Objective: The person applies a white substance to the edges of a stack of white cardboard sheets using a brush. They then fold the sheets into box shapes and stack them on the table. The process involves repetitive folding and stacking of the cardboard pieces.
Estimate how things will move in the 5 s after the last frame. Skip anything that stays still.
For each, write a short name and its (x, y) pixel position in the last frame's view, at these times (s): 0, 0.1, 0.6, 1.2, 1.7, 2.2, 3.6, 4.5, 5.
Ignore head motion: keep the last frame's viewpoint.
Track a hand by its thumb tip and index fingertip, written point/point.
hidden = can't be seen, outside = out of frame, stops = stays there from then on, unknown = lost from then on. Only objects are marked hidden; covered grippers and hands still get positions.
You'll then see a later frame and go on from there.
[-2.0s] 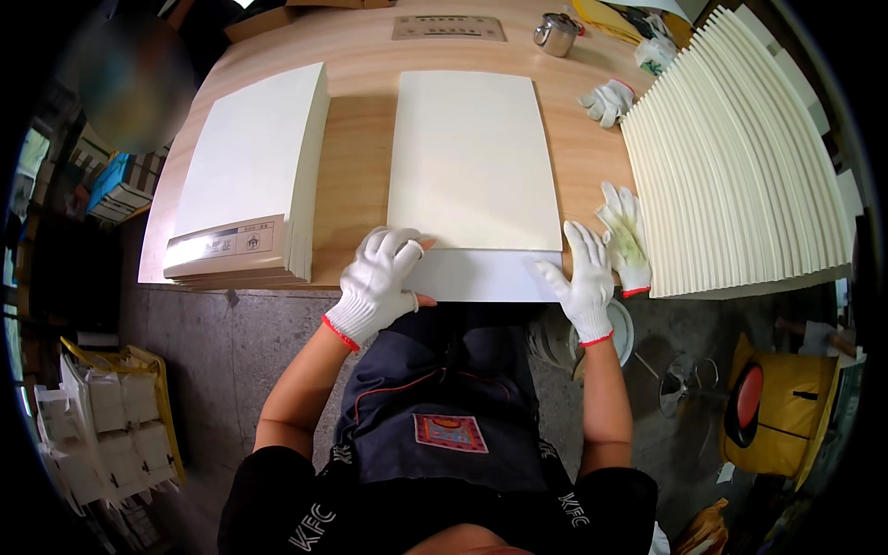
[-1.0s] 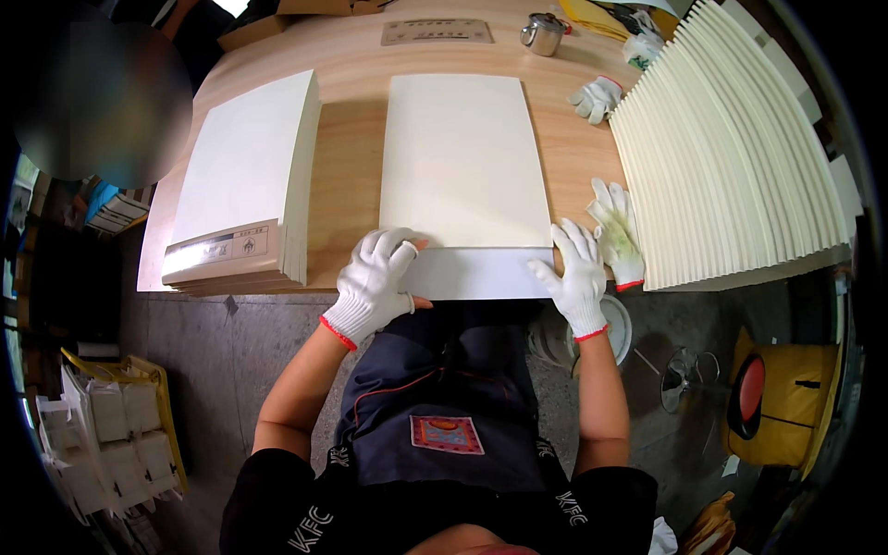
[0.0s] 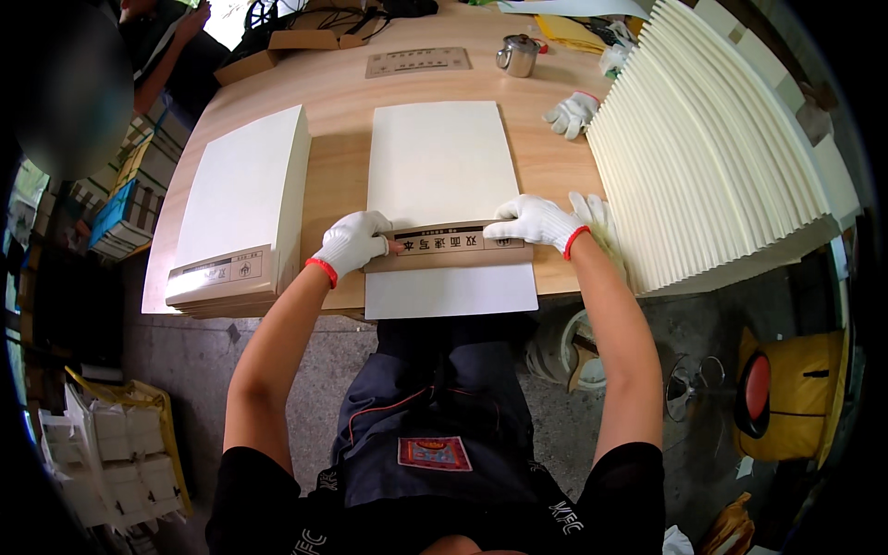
cream paper pad: (443, 180) (442, 181) (441, 185) (442, 182) (446, 180) (440, 176) (443, 180) (443, 170) (263, 159)
brown printed label with white back: (450, 246) (450, 246) (451, 256) (445, 245) (444, 251) (446, 254) (446, 246) (457, 222) (247, 257)
stained white work glove with red cuff: (599, 226) (599, 226) (599, 226) (599, 226) (599, 226) (507, 230) (592, 237) stops
left hand: (399, 245)/(384, 246) (398, 247)/(384, 246) (397, 255)/(384, 249) (396, 239)/(386, 241) (399, 247)/(464, 241) (412, 240)/(478, 242) (407, 300)/(417, 285) (383, 227)/(385, 226) (176, 262)/(183, 245)
right hand: (484, 234)/(506, 239) (485, 231)/(504, 237) (488, 228)/(501, 230) (488, 231)/(502, 234) (483, 234)/(498, 229) (539, 256)/(540, 245) (525, 263)/(511, 243) (520, 163)/(507, 168) (352, 151)/(350, 142)

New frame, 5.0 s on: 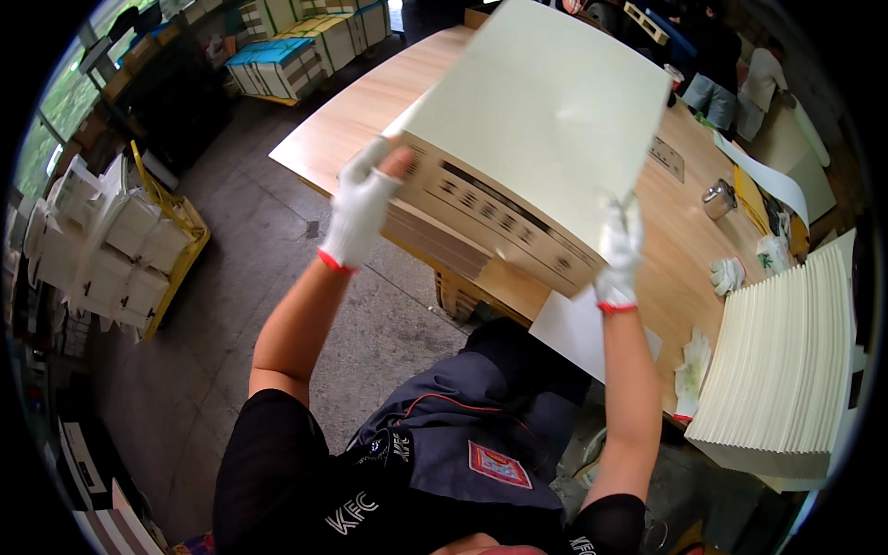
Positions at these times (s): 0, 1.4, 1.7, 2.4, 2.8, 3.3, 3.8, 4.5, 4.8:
cream paper pad: (541, 139) (493, 143) stops
brown printed label with white back: (497, 214) (431, 189) stops
left hand: (411, 154)/(409, 141) (314, 165)/(315, 148) (387, 358)/(386, 354) (432, 323)/(428, 322) (417, 387)/(419, 381) (759, 445)/(796, 431) (829, 393)/(835, 391) unknown
right hand: (614, 198)/(608, 186) (542, 349)/(539, 356) (559, 477)/(555, 479) (592, 434)/(592, 439) (522, 502)/(522, 504) (589, 462)/(591, 458) (577, 473)/(577, 469) (716, 501)/(737, 490) unknown

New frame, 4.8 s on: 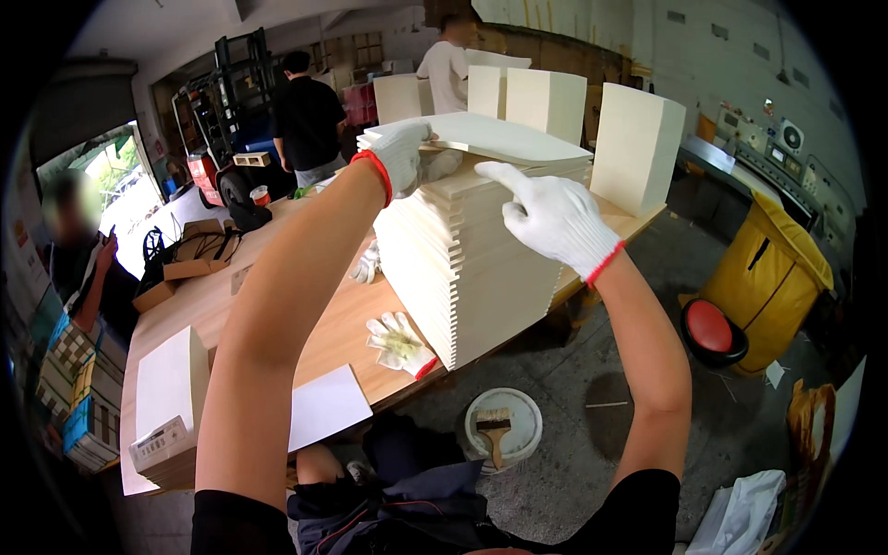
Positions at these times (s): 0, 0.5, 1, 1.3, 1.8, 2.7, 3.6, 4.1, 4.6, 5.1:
cream paper pad: (493, 135) (467, 127) (302, 301) (301, 361) (298, 362) (293, 358) stops
left hand: (435, 137)/(442, 142) (394, 142)/(409, 143) (241, 354)/(243, 333) (257, 402)/(254, 384) (286, 448)/(261, 426) (285, 449)/(261, 430) (287, 449)/(262, 430) (286, 449)/(261, 433) (286, 447)/(262, 425) (289, 451)/(265, 420)
right hand: (522, 204)/(499, 170) (577, 231)/(573, 216) (385, 299)/(373, 325) (345, 361)/(362, 353) (367, 396)/(377, 368) (364, 405)/(370, 371) stops

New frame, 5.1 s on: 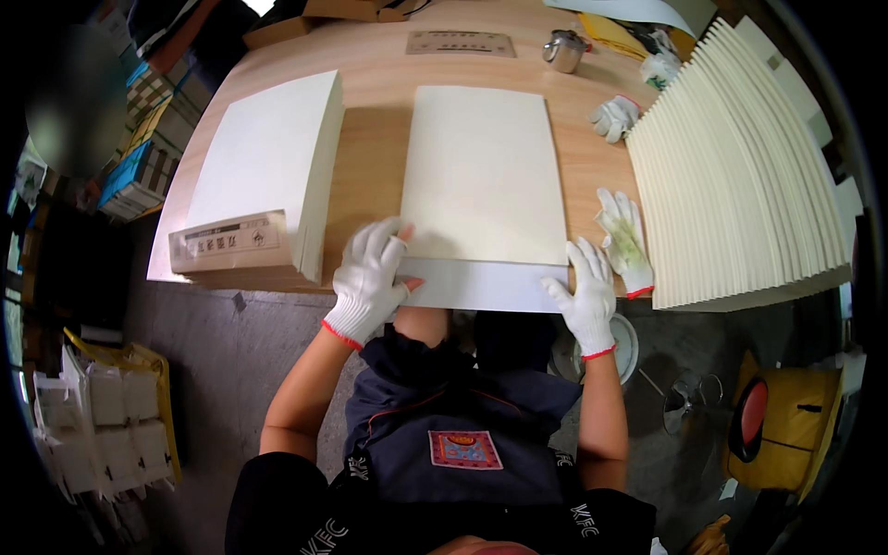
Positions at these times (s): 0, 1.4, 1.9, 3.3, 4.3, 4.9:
brown printed label with white back: (481, 286) (490, 286) (496, 281) (481, 240) (479, 240) (503, 246)
stained white work glove with red cuff: (626, 241) (626, 241) (626, 241) (626, 241) (625, 230) (382, 263)
left hand: (419, 292)/(407, 241) (433, 305)/(433, 256) (421, 275)/(420, 267) (435, 229)/(419, 229) (437, 222)/(508, 245) (457, 234)/(516, 243)
right hand: (545, 282)/(575, 249) (548, 280)/(578, 242) (522, 243)/(548, 254) (526, 235)/(541, 230) (611, 239)/(617, 219) (409, 257)/(407, 252)

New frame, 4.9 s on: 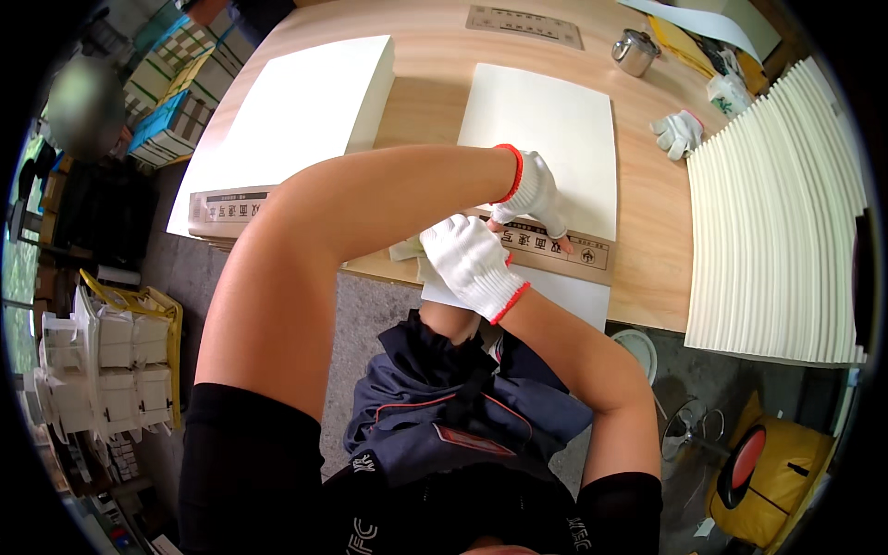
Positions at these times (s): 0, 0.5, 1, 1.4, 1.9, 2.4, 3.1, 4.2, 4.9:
cream paper pad: (541, 164) (536, 161) (539, 165) (538, 161) (512, 140) (277, 135) (288, 125) stops
brown printed label with white back: (544, 247) (514, 237) (525, 243) (526, 232) (503, 204) (250, 208) (245, 215) stops
stained white work glove with red cuff: (413, 248) (593, 268) (671, 280) stops
left hand: (498, 227)/(557, 245) (496, 216)/(543, 234) (437, 251)/(448, 247) (449, 201)/(458, 202) (409, 176)/(399, 137) (202, 192)/(205, 190) (221, 181)/(201, 141) unknown
right hand: (443, 243)/(441, 238) (605, 277)/(596, 238) (600, 280)/(594, 253) (603, 254)/(606, 228) (595, 169)/(584, 160) (346, 128)/(374, 142) (350, 151)/(369, 151) (699, 410)/(701, 378) unknown

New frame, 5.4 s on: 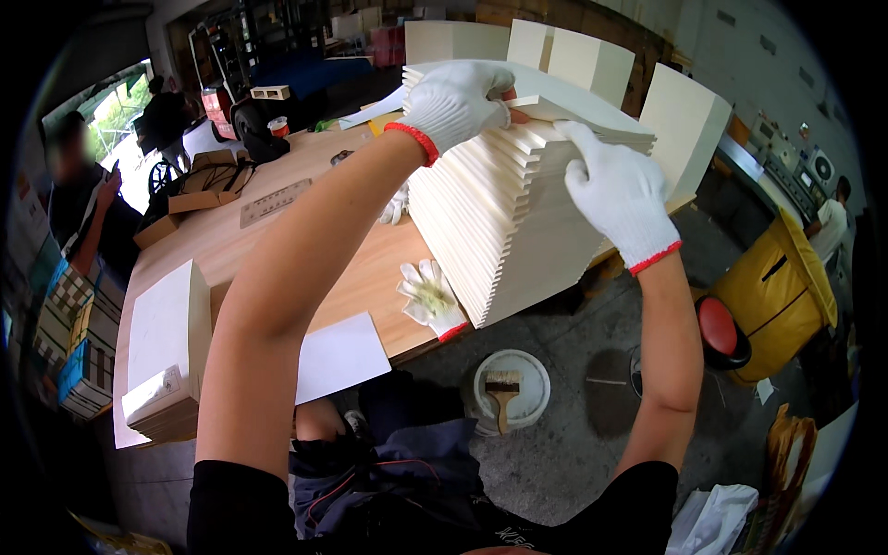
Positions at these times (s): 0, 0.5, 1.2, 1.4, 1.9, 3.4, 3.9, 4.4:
cream paper pad: (548, 94) (551, 96) (462, 109) (353, 237) (312, 301) (300, 301) stops
left hand: (512, 114)/(497, 96) (495, 70)/(498, 99) (334, 138)/(360, 155) (250, 256)/(266, 245) (266, 351)/(258, 335) (291, 402)/(267, 376) (294, 398)/(277, 360) (296, 400)/(292, 375)
right hand: (581, 165)/(569, 129) (577, 175)/(560, 134) (519, 272)/(501, 269) (441, 250)/(417, 257) (360, 290)/(375, 290) (379, 354)/(392, 318) (378, 354)/(391, 317) (361, 341)/(371, 315)

